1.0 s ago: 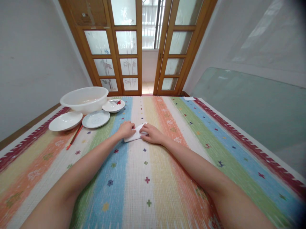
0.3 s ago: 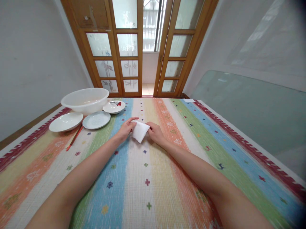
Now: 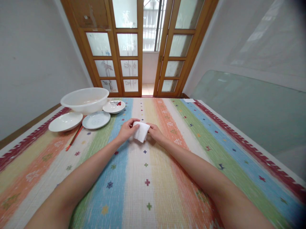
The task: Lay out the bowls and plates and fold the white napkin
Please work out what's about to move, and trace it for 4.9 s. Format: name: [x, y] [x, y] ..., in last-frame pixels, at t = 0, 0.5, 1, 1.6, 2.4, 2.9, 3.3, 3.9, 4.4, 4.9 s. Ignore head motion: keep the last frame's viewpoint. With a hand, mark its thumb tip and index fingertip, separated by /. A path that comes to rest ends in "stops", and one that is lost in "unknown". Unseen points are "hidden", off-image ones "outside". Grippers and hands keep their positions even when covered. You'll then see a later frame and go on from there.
white napkin: [141, 132] [140, 131] [144, 131] [142, 131] [141, 128] [141, 129] [140, 133] [140, 128] [140, 126] [120, 123]
left hand: [139, 125]/[140, 122] [138, 125]/[135, 125] [141, 127]/[142, 129] [140, 125]/[139, 128] [137, 123]/[137, 127] [139, 127]/[136, 129] [139, 126]/[138, 130] [137, 123]/[137, 125] [135, 123]/[135, 124] [116, 118]/[118, 117]
right hand: [145, 128]/[143, 130] [146, 123]/[145, 125] [146, 123]/[147, 125] [145, 124]/[146, 128] [144, 127]/[144, 126] [143, 127]/[142, 128] [142, 128]/[142, 129] [143, 127]/[142, 125] [142, 127]/[142, 128] [139, 133]/[140, 135]

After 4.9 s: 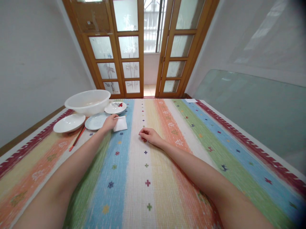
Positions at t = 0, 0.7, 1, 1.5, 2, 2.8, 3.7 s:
left hand: [118, 119]/[119, 118] [121, 125]/[124, 124] [123, 123]/[125, 120] [131, 130]/[130, 122] [134, 130]/[133, 125] [138, 133]/[139, 128] [142, 136]/[142, 127]
right hand: [140, 134]/[141, 136] [140, 134]/[141, 136] [140, 133]/[141, 136] [140, 139]/[140, 139] [146, 134]/[145, 130] [148, 133]/[147, 131] [145, 136]/[145, 127]

